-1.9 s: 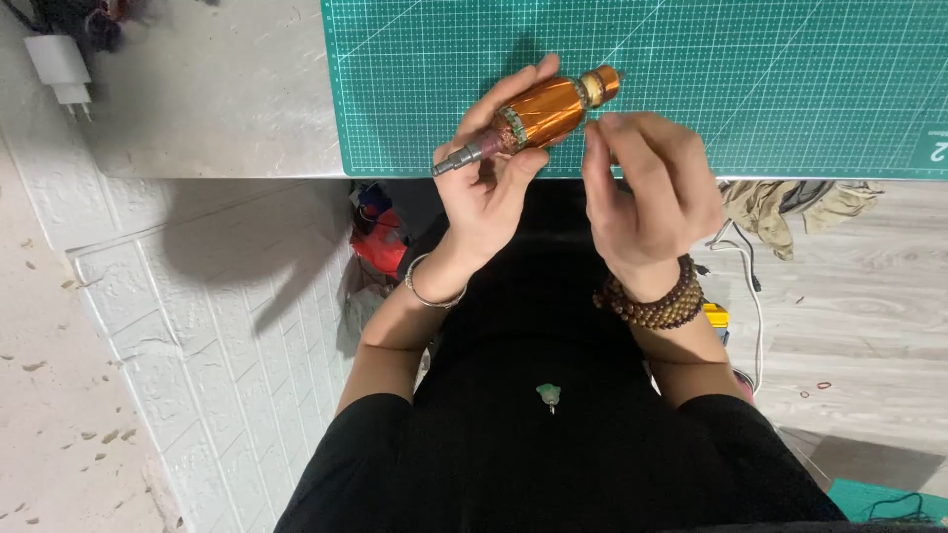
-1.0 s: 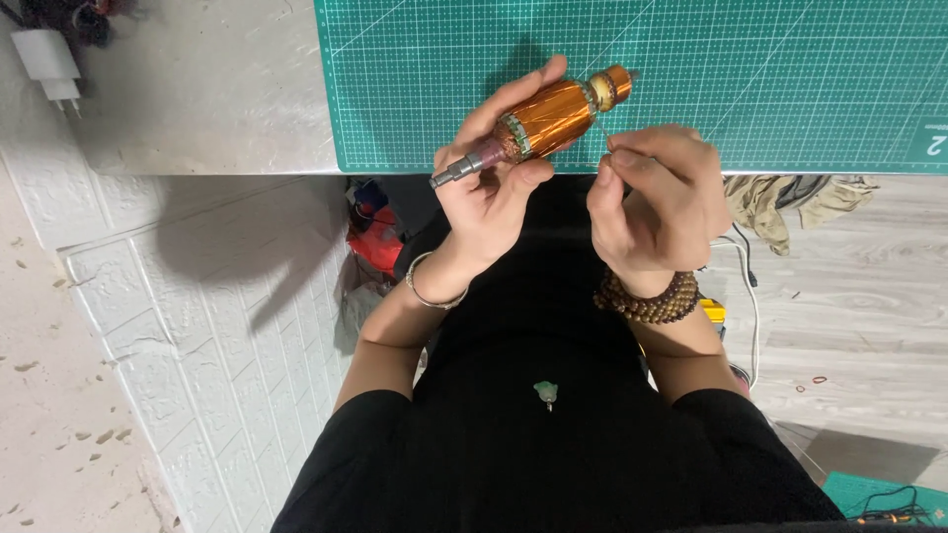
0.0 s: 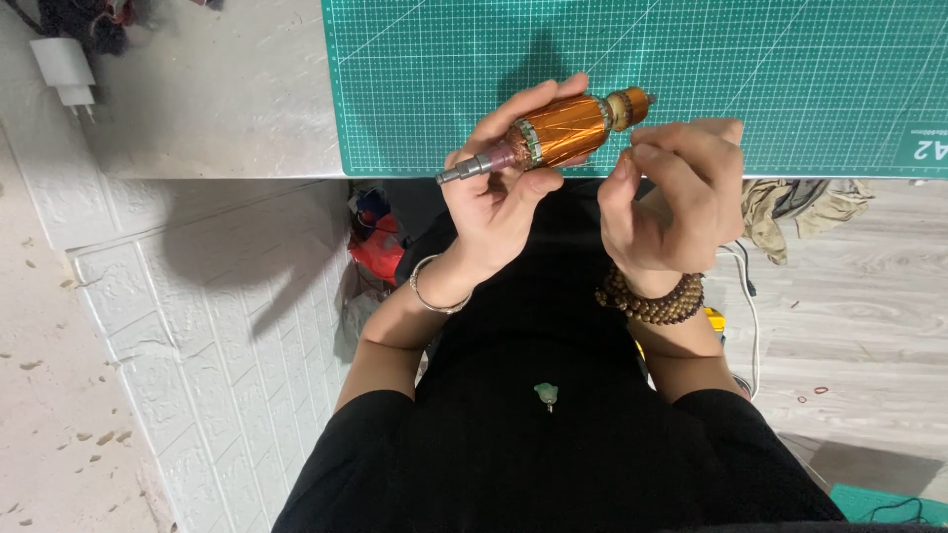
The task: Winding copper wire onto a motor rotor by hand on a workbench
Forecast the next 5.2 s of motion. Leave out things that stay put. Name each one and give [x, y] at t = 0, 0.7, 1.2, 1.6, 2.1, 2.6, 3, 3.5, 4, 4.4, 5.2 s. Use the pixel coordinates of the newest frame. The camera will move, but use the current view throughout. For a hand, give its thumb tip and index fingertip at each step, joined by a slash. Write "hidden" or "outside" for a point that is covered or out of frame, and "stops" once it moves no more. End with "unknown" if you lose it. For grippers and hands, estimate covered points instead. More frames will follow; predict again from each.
copper-wound motor rotor: [558, 132] [558, 124] [562, 122] [563, 130] [564, 133] [565, 136] [565, 138] [567, 139] [564, 151] [570, 158] [563, 149]
left hand: [550, 180]/[549, 86] [560, 152]/[564, 76] [559, 147]/[566, 74] [554, 154]/[568, 76] [556, 157]/[566, 80] [554, 158]/[565, 85] [555, 162]/[566, 84] [563, 165]/[567, 100] [563, 171]/[568, 110] [569, 178]/[574, 126] [561, 170]/[570, 108]
right hand: [628, 158]/[642, 151] [622, 132]/[627, 136] [625, 146]/[620, 159] [618, 159]/[620, 162] [623, 151]/[622, 159] [626, 148]/[625, 156] [621, 151]/[624, 162] [611, 163]/[629, 140] [618, 176]/[638, 150] [642, 159]/[645, 163] [618, 190]/[632, 191]

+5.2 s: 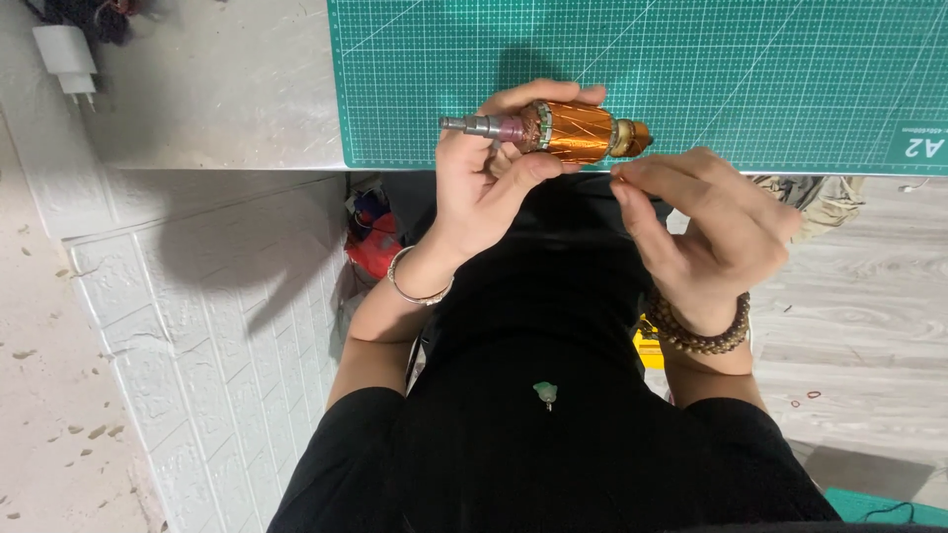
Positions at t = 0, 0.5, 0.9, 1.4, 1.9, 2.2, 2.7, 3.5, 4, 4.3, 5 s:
copper-wound motor rotor: [564, 132] [564, 142] [561, 143] [544, 121] [537, 135] [533, 132] [529, 127] [549, 95] [563, 36] [545, 25] [550, 18]
left hand: [563, 153]/[571, 91] [562, 166]/[568, 102] [557, 168]/[568, 102] [543, 140]/[543, 87] [556, 159]/[536, 97] [547, 157]/[528, 100] [544, 151]/[521, 101] [542, 103]/[549, 65] [552, 35]/[560, 9] [512, 37]/outside [552, 28]/[554, 22]
right hand: [618, 173]/[632, 175] [629, 168]/[632, 159] [629, 167]/[630, 156] [659, 152]/[653, 169] [570, 156]/[564, 150] [555, 153]/[552, 150] [559, 151]/[563, 156] [598, 148]/[633, 119] [576, 74]/[583, 24] [583, 38]/[575, 13] [595, 35]/[594, 13]

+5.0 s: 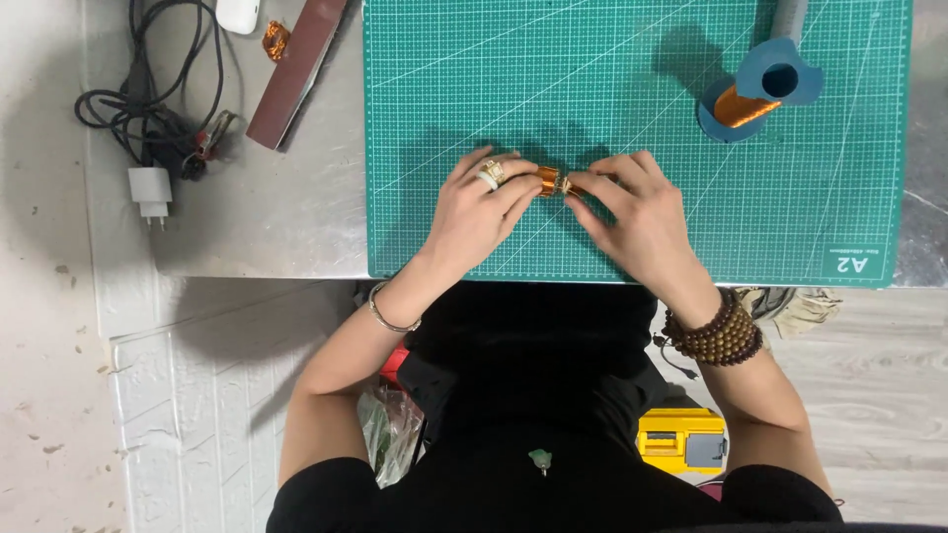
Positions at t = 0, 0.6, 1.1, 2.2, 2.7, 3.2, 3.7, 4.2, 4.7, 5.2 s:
left hand: [541, 187]/[542, 183] [535, 187]/[540, 182] [537, 185]/[540, 181] [561, 186]/[561, 182] [562, 187]/[563, 183] [556, 189]/[559, 182] [558, 194]/[557, 184] [542, 194]/[545, 179] [541, 195]/[540, 176] [549, 188]/[550, 184]
right hand: [574, 193]/[571, 179] [548, 187]/[552, 189] [586, 172]/[582, 181] [594, 174]/[601, 191] [605, 168]/[610, 185] [572, 199]/[571, 192] [567, 186]/[570, 183] [581, 177]/[580, 192] [591, 168]/[585, 174] [587, 177]/[582, 176]

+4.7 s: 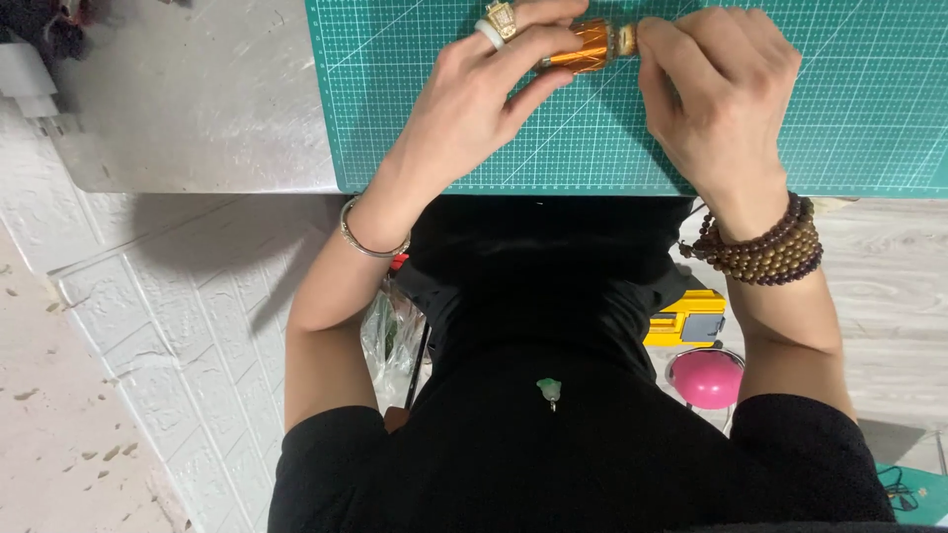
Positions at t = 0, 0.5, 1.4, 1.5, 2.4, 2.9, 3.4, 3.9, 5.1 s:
left hand: [573, 73]/[575, 42] [586, 63]/[588, 56] [575, 85]/[583, 67] [578, 85]/[586, 67] [581, 83]/[585, 69] [576, 85]/[590, 70] [580, 89]/[591, 68] [578, 88]/[592, 73] [615, 49]/[620, 21]
right hand: [656, 25]/[644, 34] [647, 41]/[640, 38] [633, 55]/[638, 65] [626, 67]/[627, 74] [631, 55]/[628, 59] [643, 44]/[637, 56] [638, 46]/[635, 58] [634, 34]/[629, 53] [625, 47]/[631, 42]

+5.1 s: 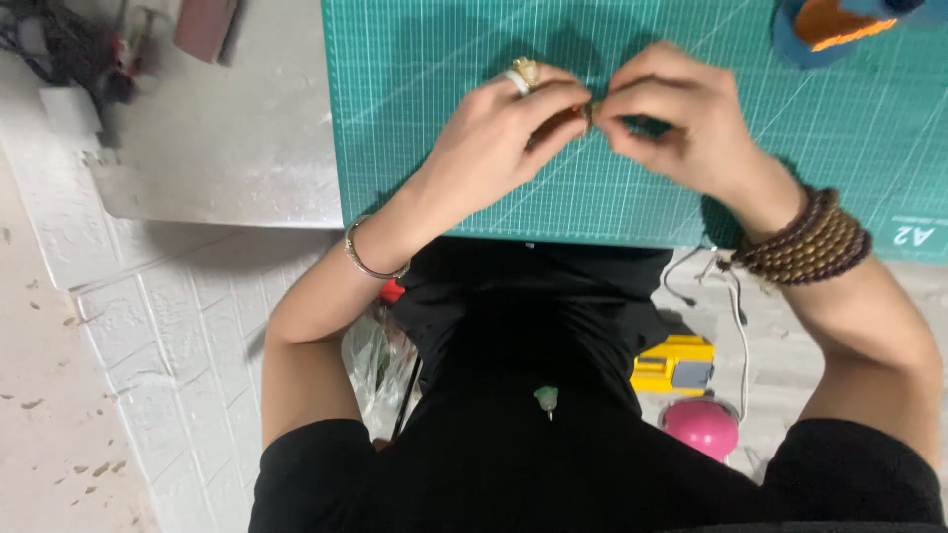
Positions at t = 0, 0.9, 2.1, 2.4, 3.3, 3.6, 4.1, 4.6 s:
left hand: [584, 123]/[587, 101] [580, 117]/[584, 110] [567, 158]/[561, 148] stops
right hand: [593, 120]/[598, 117] [614, 118]/[618, 109] [588, 128]/[590, 122] [588, 128]/[593, 119] [600, 131]/[601, 121] [582, 137]/[590, 128] [583, 140]/[584, 127] [578, 143]/[592, 123]

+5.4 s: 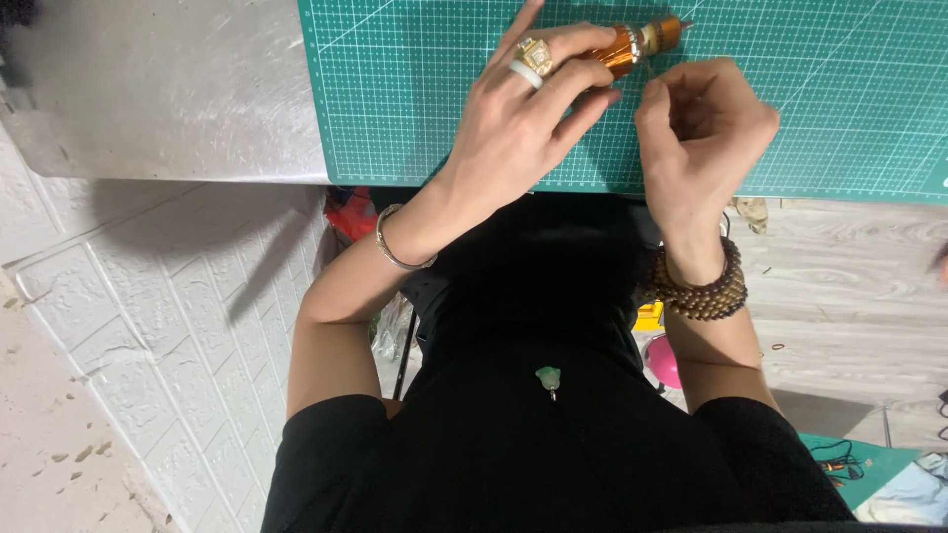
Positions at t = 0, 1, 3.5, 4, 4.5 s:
left hand: [616, 90]/[604, 82] [614, 88]/[603, 85] [595, 83]/[621, 70] [635, 117]/[607, 68] [619, 116]/[613, 74]
right hand: [655, 80]/[652, 94] [708, 44]/[698, 65] unknown

